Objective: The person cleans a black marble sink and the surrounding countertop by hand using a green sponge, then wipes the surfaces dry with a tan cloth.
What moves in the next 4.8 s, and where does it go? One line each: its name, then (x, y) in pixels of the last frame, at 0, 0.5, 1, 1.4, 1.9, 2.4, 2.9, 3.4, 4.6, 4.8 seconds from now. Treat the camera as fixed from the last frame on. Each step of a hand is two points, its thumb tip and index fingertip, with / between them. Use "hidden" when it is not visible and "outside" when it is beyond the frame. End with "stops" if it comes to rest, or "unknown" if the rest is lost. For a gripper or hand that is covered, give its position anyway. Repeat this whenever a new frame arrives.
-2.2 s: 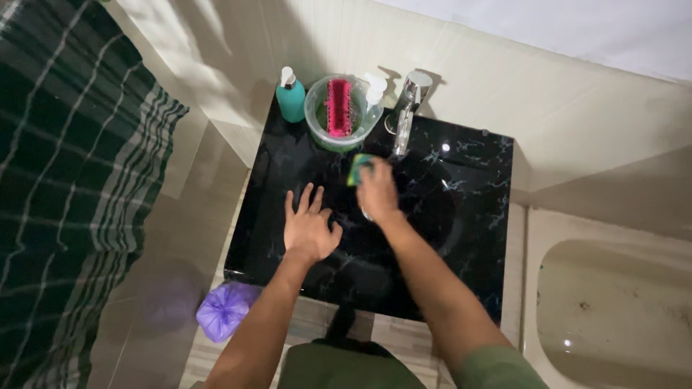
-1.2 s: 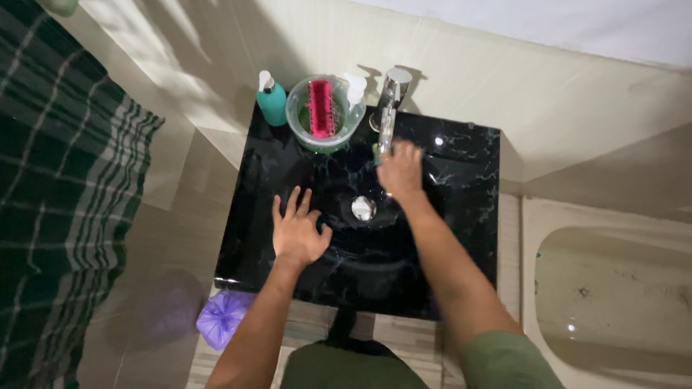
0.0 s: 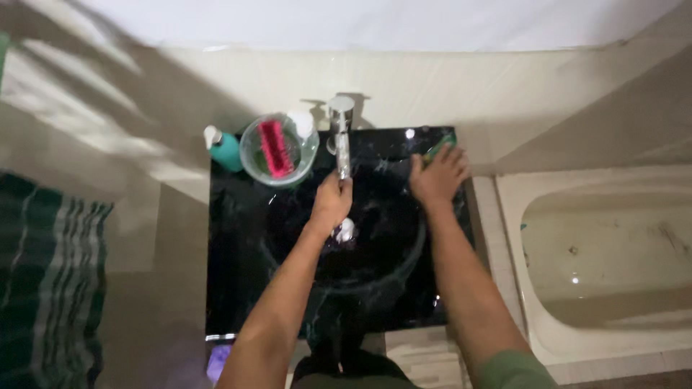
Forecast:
green and yellow sponge: (440, 148) (421, 135) (413, 150) (431, 169) (438, 189) (432, 208) (434, 211) (453, 235) (342, 321) (405, 303)
left hand: (349, 179)/(345, 174) (368, 159)/(362, 157) (369, 183)/(372, 157) (346, 187)/(348, 186) (345, 254)/(339, 245) (348, 281)/(338, 279) (347, 280)/(338, 279) (344, 280)/(334, 276) (322, 309)/(305, 282) (317, 314)/(303, 284)
right hand: (416, 156)/(449, 142) (404, 147)/(422, 125) (405, 169)/(413, 143) (422, 188)/(429, 166) (426, 198)/(441, 173) (427, 221)/(443, 194) (432, 225)/(441, 196) (440, 240)/(465, 220) (334, 346)/(333, 316) (413, 327)/(406, 311)

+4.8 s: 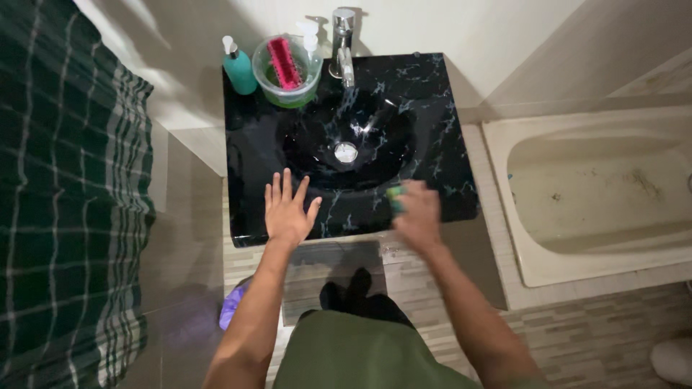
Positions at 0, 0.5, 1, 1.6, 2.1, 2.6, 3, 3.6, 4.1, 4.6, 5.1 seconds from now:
green and yellow sponge: (398, 198) (343, 198) (419, 179) hidden hidden hidden hidden hidden hidden hidden (291, 166)
left hand: (319, 199)/(306, 176) (310, 201)/(298, 177) (305, 201)/(294, 179) (341, 202)/(327, 180) (265, 191)/(247, 171) (345, 192)/(335, 171) (269, 164)/(251, 144) (306, 161)/(297, 143) (300, 165)/(286, 142) (260, 123)/(233, 106) (303, 170)/(284, 153)
right hand: (405, 218)/(399, 205) (338, 217)/(342, 188) (415, 199)/(420, 170) (363, 200)/(363, 174) (375, 180)/(380, 166) (370, 182)/(374, 173) (371, 182)/(374, 175) (342, 180)/(343, 180) stops

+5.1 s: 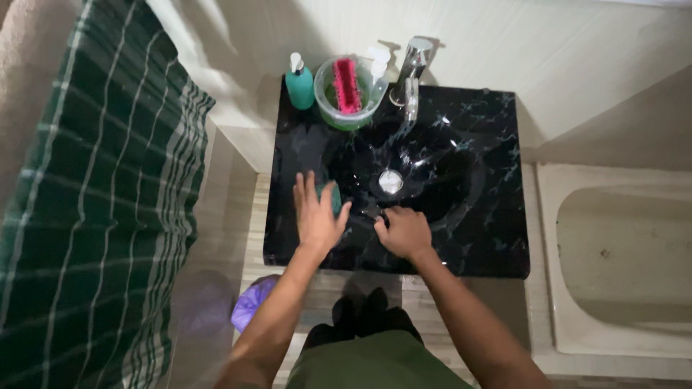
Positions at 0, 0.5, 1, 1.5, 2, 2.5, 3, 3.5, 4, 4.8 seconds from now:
green and yellow sponge: (333, 198) (300, 137) (312, 177) (325, 194) (337, 210) (411, 204) (381, 204) (409, 145) (384, 137) (391, 127)
left hand: (345, 204)/(329, 183) (330, 158)/(312, 130) (338, 203)/(321, 173) (404, 244)/(401, 226) (333, 210)/(331, 188) (342, 195)/(333, 170) (340, 190)/(333, 163) (342, 177)/(331, 148) (343, 177)/(334, 147) (334, 166)/(330, 144)
right hand: (378, 220)/(385, 218) (379, 220)/(384, 217) (378, 220)/(385, 217) (409, 213)/(401, 204) (336, 214)/(340, 195) (410, 205)/(419, 181) (385, 208)/(385, 200) (412, 159)/(413, 133) (379, 149)/(379, 148) (389, 143)/(385, 128)

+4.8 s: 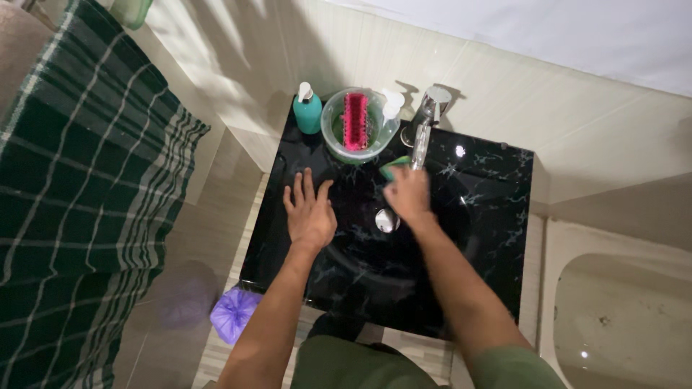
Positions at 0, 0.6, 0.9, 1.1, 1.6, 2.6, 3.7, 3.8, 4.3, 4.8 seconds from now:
green and yellow sponge: (396, 169) (356, 175) (413, 169) (381, 178) (424, 212) (413, 246) (394, 262) (379, 256) (394, 236) (393, 215)
left hand: (328, 203)/(328, 179) (328, 206)/(324, 174) (328, 207)/(324, 175) (328, 208)/(325, 177) (329, 209)/(327, 178) (327, 205)/(325, 176) (336, 228)/(335, 208) stops
right hand: (391, 185)/(389, 170) (361, 194)/(355, 179) (401, 183)/(408, 167) (384, 193)/(375, 180) (429, 223)/(420, 218) (412, 257)/(407, 248) (400, 269)/(398, 264) (384, 264)/(378, 257) (396, 242)/(394, 231) (392, 217)/(397, 208)

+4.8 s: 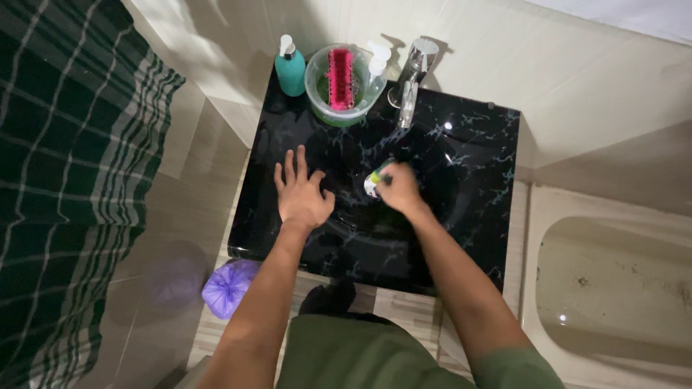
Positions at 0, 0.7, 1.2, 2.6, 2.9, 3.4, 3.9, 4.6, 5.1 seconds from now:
green and yellow sponge: (381, 178) (361, 184) (366, 181) (378, 122) (327, 146) (386, 154) (396, 177) (394, 155) (400, 122)
left hand: (326, 194)/(321, 175) (325, 192)/(321, 173) (325, 191)/(320, 173) (328, 190)/(322, 172) (325, 189)/(314, 161) (324, 190)/(316, 158) (327, 190)/(318, 164) (380, 143)/(395, 156) (381, 119)/(397, 126)
right hand: (380, 180)/(384, 172) (361, 187)/(362, 179) (367, 186)/(368, 178) (366, 135)/(376, 118) (329, 162)/(326, 149) (388, 159)/(391, 140) (412, 148)/(396, 169) (404, 136)/(392, 143) (394, 109)/(390, 119)

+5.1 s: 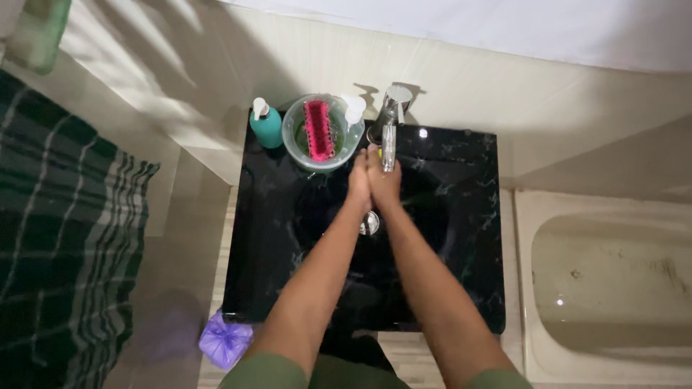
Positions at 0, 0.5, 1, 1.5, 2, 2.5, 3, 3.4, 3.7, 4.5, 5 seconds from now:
green and yellow sponge: (378, 155) (363, 168) (368, 175) (373, 182) (378, 189) (362, 196) (373, 210) (358, 202) (348, 197) (315, 180) (284, 134)
chrome faucet handle: (399, 98) (399, 98) (399, 98) (399, 98) (399, 98) (399, 98) (399, 98) (399, 98) (399, 98) (399, 98) (380, 110)
left hand: (360, 152)/(376, 156) (372, 145)/(396, 146) (386, 147)/(402, 145) (373, 144)/(393, 140) (376, 172)/(383, 165) (341, 180)/(365, 186) (330, 205)/(347, 222) (338, 219)/(344, 226) (337, 219)/(344, 225) (310, 180)/(310, 172) (279, 137)/(270, 132)
right hand: (371, 146)/(368, 155) (369, 165)/(376, 138) (383, 157)/(398, 130) (358, 174)/(368, 143) (382, 172)/(382, 163) (349, 195)/(351, 188) (381, 184)/(372, 199) (376, 189)/(376, 212) (377, 193)/(377, 213) (371, 176)/(374, 152) (376, 168)/(374, 154)

